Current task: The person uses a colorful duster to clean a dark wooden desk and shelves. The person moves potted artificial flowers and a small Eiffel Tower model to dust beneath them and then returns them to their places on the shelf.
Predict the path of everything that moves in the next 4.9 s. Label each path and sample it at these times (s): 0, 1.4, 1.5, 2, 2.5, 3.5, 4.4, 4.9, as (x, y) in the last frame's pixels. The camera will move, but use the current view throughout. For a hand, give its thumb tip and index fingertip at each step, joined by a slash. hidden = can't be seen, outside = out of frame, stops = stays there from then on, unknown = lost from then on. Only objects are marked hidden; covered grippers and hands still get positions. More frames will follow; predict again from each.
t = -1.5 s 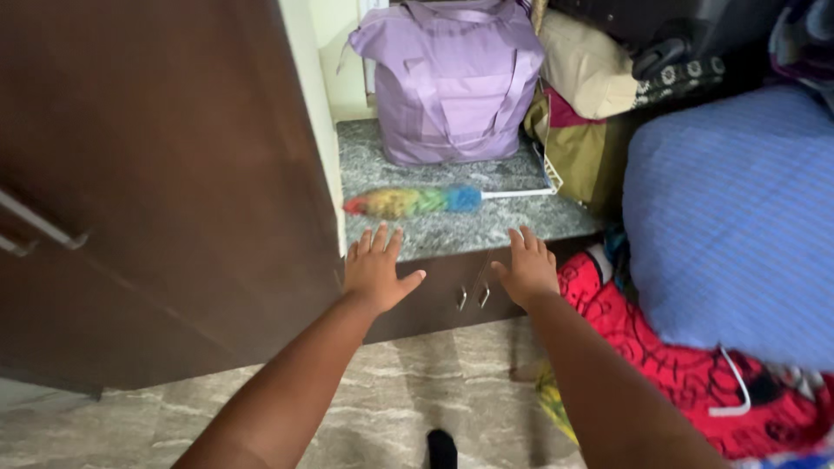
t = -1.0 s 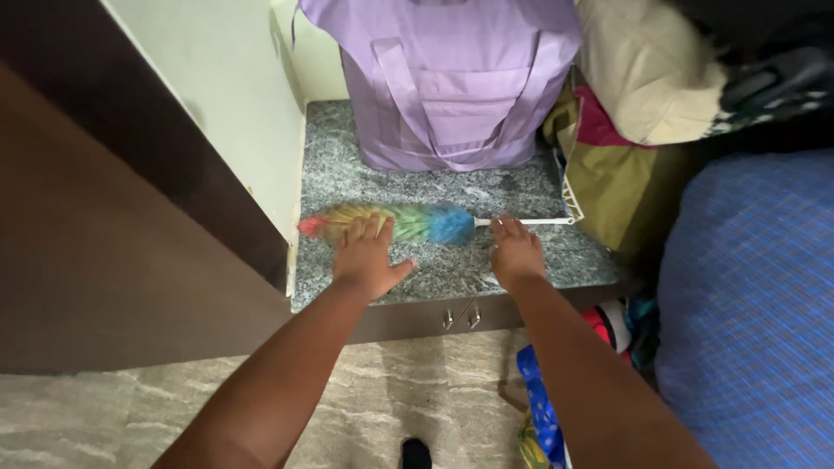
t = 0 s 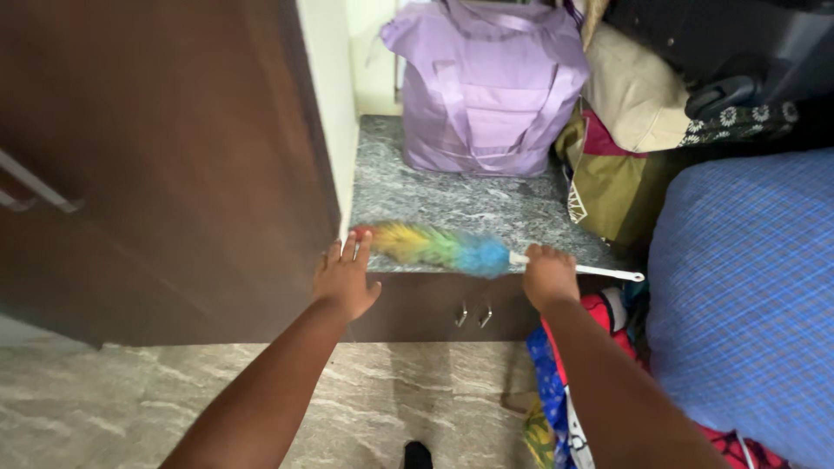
rainbow feather duster: (463, 253) outside outside hidden hidden hidden hidden hidden
left hand: (379, 285)/(365, 231) outside unknown
right hand: (533, 266)/(532, 254) outside outside outside unknown

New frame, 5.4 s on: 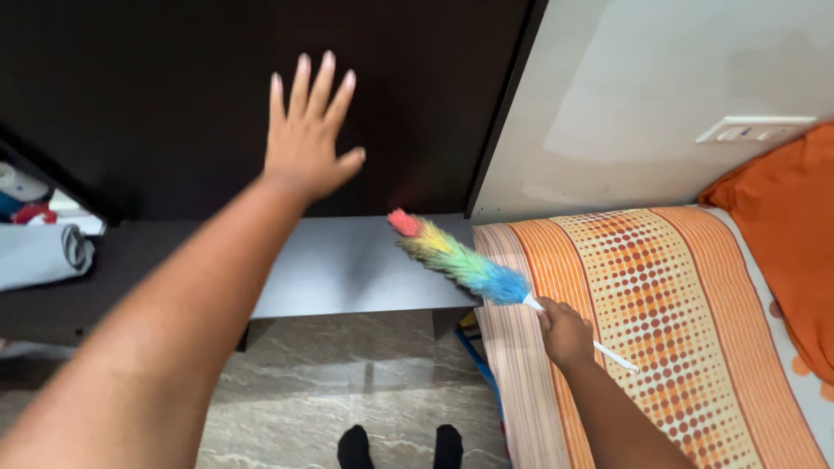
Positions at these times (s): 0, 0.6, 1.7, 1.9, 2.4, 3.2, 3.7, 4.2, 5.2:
rainbow feather duster: (480, 272) (484, 254) (444, 280) (447, 237) (446, 265) (480, 295) (478, 307) (458, 290) (430, 282)
left hand: (361, 156)/(347, 76) (355, 339)/(311, 308) (320, 367)/(291, 332) (318, 369)/(287, 335) (321, 375)/(282, 347) (308, 377)/(273, 340) (362, 361)/(349, 310) (352, 371)/(346, 318) (331, 364)/(313, 312)
right hand: (538, 312)/(537, 303) (550, 281)/(546, 274) (517, 274)/(509, 268) (516, 248)/(512, 240) (515, 290)/(509, 280) (528, 367)/(527, 346) (503, 384)/(506, 359) (485, 367)/(484, 343) (470, 365)/(470, 343)

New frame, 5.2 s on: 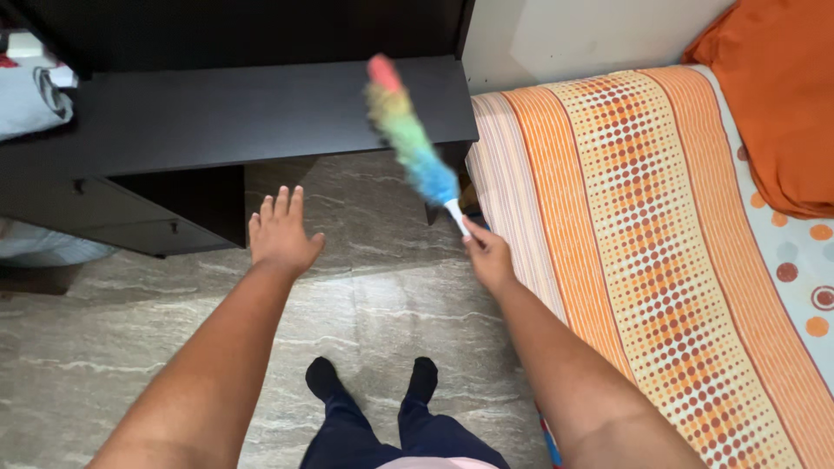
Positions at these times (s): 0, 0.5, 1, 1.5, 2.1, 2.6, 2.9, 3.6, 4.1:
rainbow feather duster: (421, 156) (455, 165) (398, 172) (477, 170) (430, 167) (445, 172) (370, 182) (367, 184) (289, 194)
left hand: (321, 237)/(297, 184) (264, 223)/(242, 170) (252, 231)/(242, 176) (232, 224)/(243, 180) (228, 225)/(238, 179) (227, 219)/(239, 178) (225, 218)/(237, 177) (128, 235)/(95, 183) (96, 228)/(118, 200)
right hand: (465, 239)/(464, 219) (466, 252)/(470, 234) (442, 270)/(442, 245) (481, 258)/(487, 241) (457, 267)/(464, 243) (456, 268)/(461, 247) (390, 279)/(394, 255) (370, 281)/(379, 257) (304, 294)/(310, 270)

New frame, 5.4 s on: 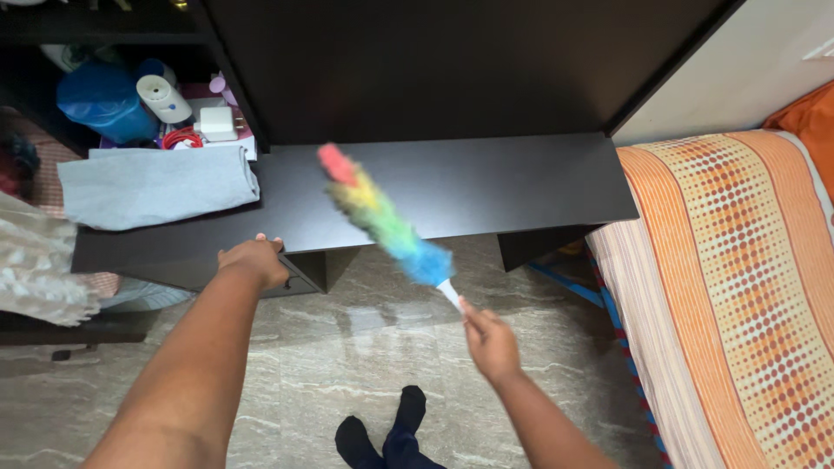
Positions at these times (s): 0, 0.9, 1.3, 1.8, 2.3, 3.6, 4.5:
rainbow feather duster: (403, 241) (417, 240) (414, 201) (399, 225) (407, 218) (314, 179) (238, 174)
folded light blue-grey cloth: (159, 186) (159, 186) (159, 186) (208, 180) (206, 176) (31, 342) (106, 343)
left hand: (273, 272)/(280, 239) (267, 271)/(278, 230) (255, 223)/(258, 194) (228, 208)/(222, 150) (189, 172)/(207, 144) outside/(12, 301) (36, 359)/(70, 322)
right hand: (465, 324)/(459, 302) (503, 274)/(497, 260) (482, 246)/(481, 236) (454, 294)/(454, 281) (456, 295)/(456, 280) (391, 220)/(386, 209) (322, 204)/(316, 193)

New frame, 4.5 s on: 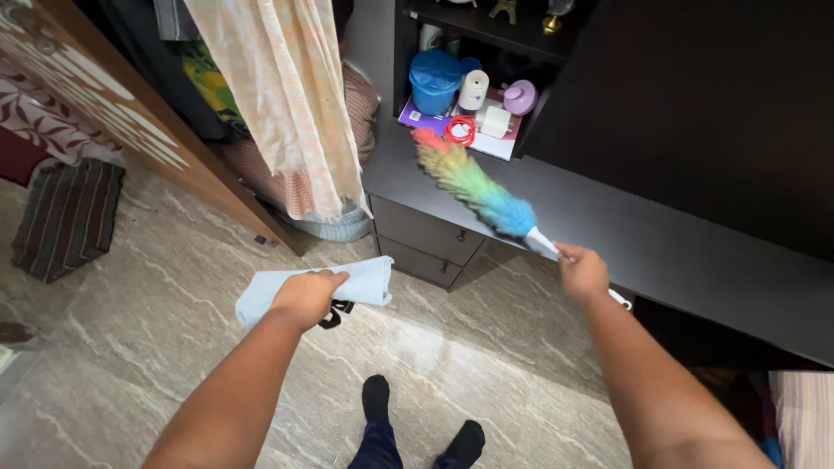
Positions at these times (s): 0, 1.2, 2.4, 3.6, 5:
rainbow feather duster: (493, 201) (444, 214) (516, 340) (506, 320) (707, 296)
folded light blue-grey cloth: (313, 290) (305, 321) (402, 256) (444, 176) (474, 173)
left hand: (318, 296)/(344, 275) (313, 327)/(334, 305) (400, 247)/(415, 229) (449, 198)/(474, 178) outside
right hand: (560, 256)/(556, 243) (516, 263)/(511, 253) (601, 374)/(591, 364) (593, 383)/(584, 372) (745, 381)/(733, 373)

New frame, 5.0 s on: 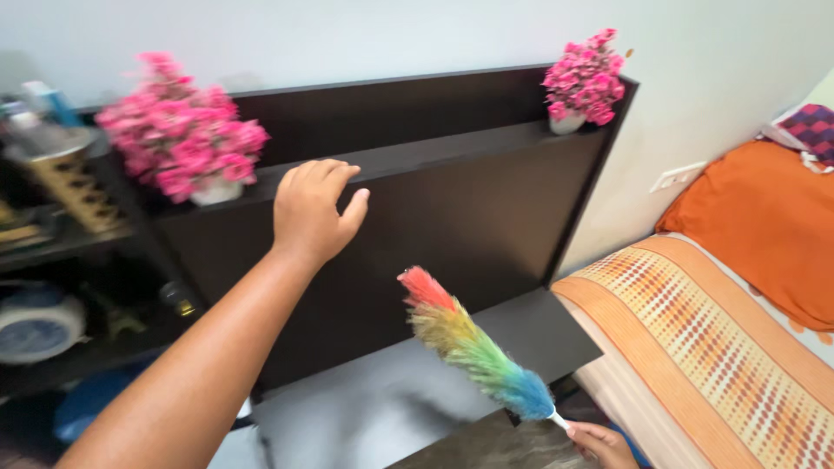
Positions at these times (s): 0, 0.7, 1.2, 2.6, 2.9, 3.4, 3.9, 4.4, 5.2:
rainbow feather duster: (495, 371) (578, 248) (617, 259) (627, 238) (674, 288) (618, 412) outside outside outside
pink artificial flowers in white pot: (581, 86) (581, 86) (581, 86) (587, 83) (597, 206) (576, 400) outside outside outside
left hand: (363, 194)/(353, 173) (387, 182)/(368, 184) (432, 165)/(419, 160) (576, 108)/(536, 90) (578, 235)/(552, 209) (576, 410)/(535, 382) outside outside outside
right hand: (564, 423)/(555, 418) (641, 334)/(637, 327) (665, 354)/(661, 347) (653, 331)/(639, 326) (690, 400)/(674, 393) outside outside outside outside

